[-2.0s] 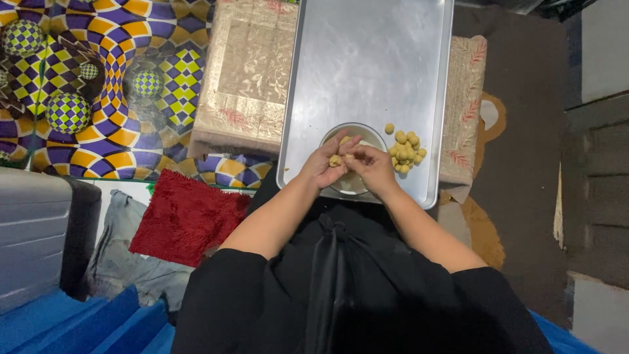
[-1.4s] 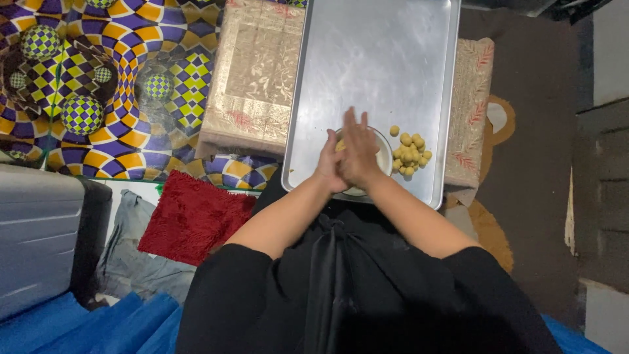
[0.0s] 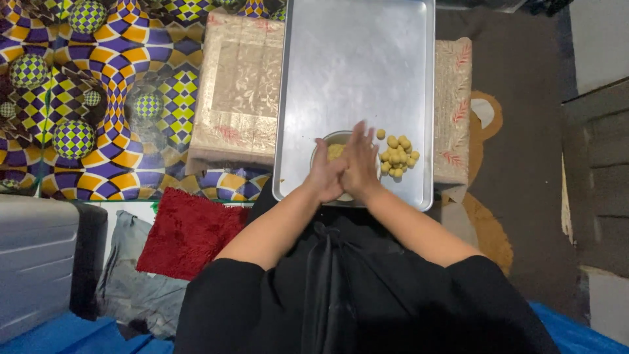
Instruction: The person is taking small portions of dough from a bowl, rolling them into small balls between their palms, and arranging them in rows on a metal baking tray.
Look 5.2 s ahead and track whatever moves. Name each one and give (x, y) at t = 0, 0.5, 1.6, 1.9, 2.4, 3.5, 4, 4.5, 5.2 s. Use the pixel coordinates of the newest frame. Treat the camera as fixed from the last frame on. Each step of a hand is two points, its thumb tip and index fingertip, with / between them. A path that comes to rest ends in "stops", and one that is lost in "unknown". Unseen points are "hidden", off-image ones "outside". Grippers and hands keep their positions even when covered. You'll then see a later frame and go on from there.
left hand: (313, 131)/(363, 151) (364, 162)/(352, 127) (325, 141)/(362, 161) (310, 141)/(357, 152) (312, 135)/(362, 143) (323, 143)/(373, 159) (318, 150)/(347, 151) (304, 147)/(352, 155) (307, 145)/(348, 149)
right hand: (344, 165)/(358, 123) (328, 178)/(347, 135) (330, 165)/(358, 123) (332, 187)/(343, 144) (342, 177)/(336, 125) (336, 165)/(352, 121) (311, 219)/(318, 162) (329, 188)/(337, 153) (318, 217)/(317, 167)

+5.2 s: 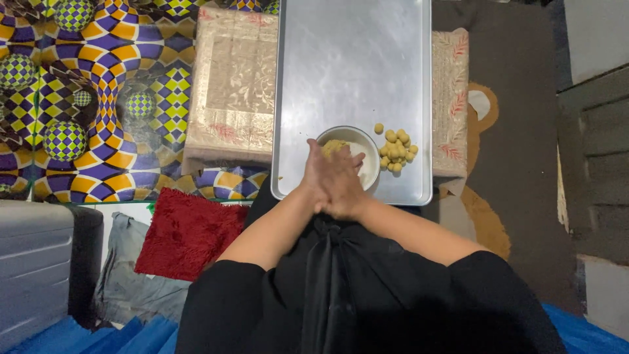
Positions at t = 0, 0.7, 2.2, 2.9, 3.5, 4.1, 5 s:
left hand: (303, 141)/(345, 145) (307, 136)/(359, 147) (325, 156)/(335, 143) (317, 147)/(364, 160) (303, 134)/(337, 149) (309, 142)/(353, 154) (318, 133)/(361, 148)
right hand: (315, 214)/(314, 163) (309, 223)/(314, 161) (323, 187)/(344, 137) (327, 166)/(353, 122) (320, 206)/(323, 162) (341, 176)/(347, 119) (309, 211)/(318, 155)

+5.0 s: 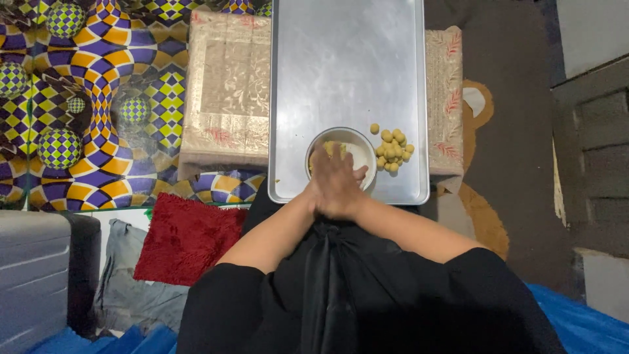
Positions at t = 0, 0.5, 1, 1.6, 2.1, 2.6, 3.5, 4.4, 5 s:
left hand: (313, 134)/(356, 147) (305, 142)/(348, 151) (303, 145)/(350, 158) (304, 142)/(354, 152) (302, 143)/(348, 148) (304, 141)/(352, 152) (288, 139)/(334, 149) (297, 138)/(298, 136) (309, 143)/(303, 140)
right hand: (306, 211)/(314, 156) (313, 216)/(310, 170) (329, 181)/(333, 146) (322, 182)/(325, 140) (314, 208)/(314, 162) (325, 181)/(333, 146) (345, 154)/(344, 145) (369, 153)/(369, 137) (344, 171)/(343, 169)

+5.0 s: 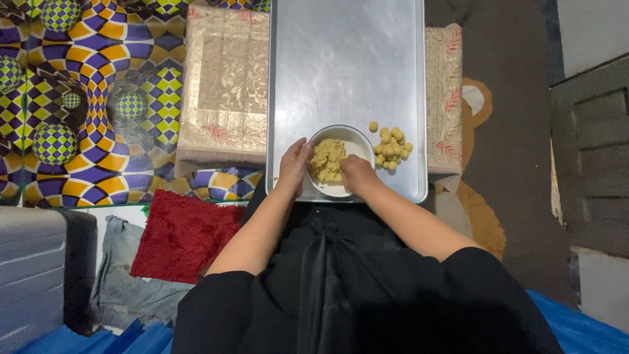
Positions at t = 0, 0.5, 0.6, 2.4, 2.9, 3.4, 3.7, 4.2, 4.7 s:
left hand: (310, 143)/(303, 139) (312, 140)/(317, 139) (316, 141)/(323, 142) (309, 139)/(353, 146) (303, 133)/(359, 143) (311, 132)/(365, 147) (310, 140)/(361, 153) (310, 136)/(356, 151) (307, 153)/(337, 148)
right hand: (344, 171)/(343, 168) (352, 157)/(345, 150) (347, 159)/(342, 153) (318, 203)/(332, 147) (326, 160)/(350, 123) (327, 173)/(340, 125) (331, 160)/(352, 119) (308, 195)/(335, 133) (310, 205)/(324, 149)

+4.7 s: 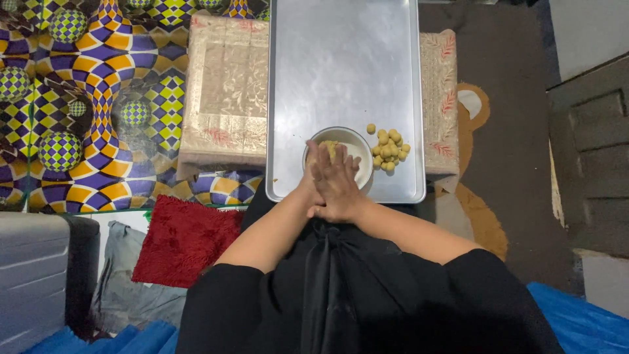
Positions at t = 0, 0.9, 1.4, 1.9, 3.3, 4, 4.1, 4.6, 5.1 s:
left hand: (305, 153)/(335, 149) (301, 146)/(348, 145) (299, 143)/(348, 150) (301, 140)/(349, 149) (309, 185)/(325, 159) (312, 147)/(353, 154) (310, 150)/(339, 149) (305, 146)/(350, 153) (306, 143)/(354, 156)
right hand: (309, 205)/(322, 149) (316, 196)/(319, 149) (325, 176)/(336, 136) (330, 174)/(337, 134) (324, 180)/(335, 140) (319, 172)/(334, 137) (313, 195)/(323, 161) (325, 184)/(325, 140) (332, 170)/(341, 127)

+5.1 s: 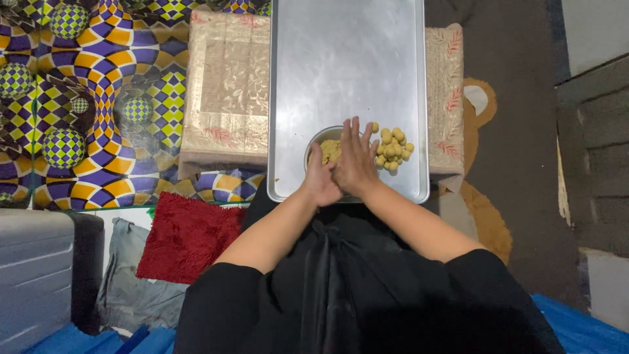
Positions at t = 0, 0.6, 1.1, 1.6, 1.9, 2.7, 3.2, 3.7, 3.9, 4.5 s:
small yellow dough ball: hidden hidden hidden (330, 182) (330, 178) (328, 166) (348, 161) (367, 155) (374, 152) hidden
left hand: (307, 140)/(356, 153) (313, 139)/(352, 152) (309, 138)/(346, 146) (302, 143)/(347, 154) (308, 147)/(342, 140) (313, 147)/(351, 153) (306, 140)/(348, 150) (292, 137)/(324, 146) (296, 133)/(310, 138) (303, 141)/(306, 142)
right hand: (333, 168)/(343, 124) (312, 209)/(311, 158) (313, 208)/(314, 163) (326, 187)/(327, 145) (311, 196)/(314, 151) (322, 171)/(329, 133) (319, 183)/(321, 143) (344, 177)/(333, 170) (370, 156)/(373, 144) (345, 185)/(347, 168)

